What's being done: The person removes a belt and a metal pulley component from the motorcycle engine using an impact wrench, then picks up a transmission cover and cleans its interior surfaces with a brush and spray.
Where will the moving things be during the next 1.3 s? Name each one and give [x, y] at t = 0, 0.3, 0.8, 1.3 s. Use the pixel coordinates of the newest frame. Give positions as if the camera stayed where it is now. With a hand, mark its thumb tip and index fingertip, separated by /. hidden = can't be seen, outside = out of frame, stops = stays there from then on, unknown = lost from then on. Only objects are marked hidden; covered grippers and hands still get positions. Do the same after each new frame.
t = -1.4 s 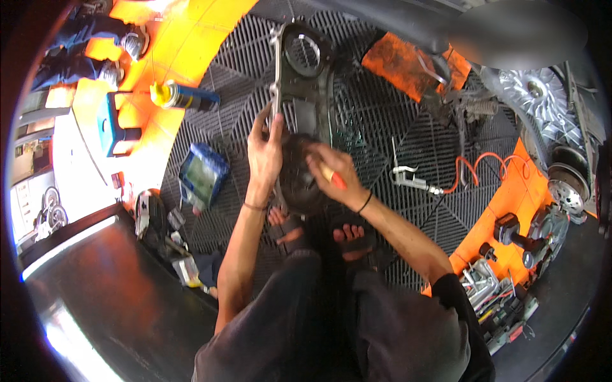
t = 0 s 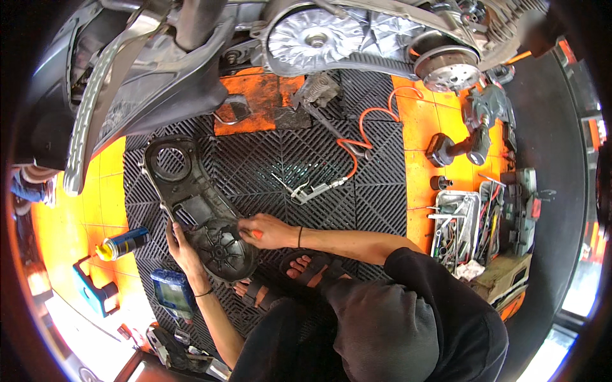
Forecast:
wooden brush with orange tip: [249, 232] [267, 223] [236, 247] [238, 230]
right hand: [243, 235]/[247, 234] [253, 226]/[255, 231] [222, 244]/[225, 253] [232, 240]/[236, 240]

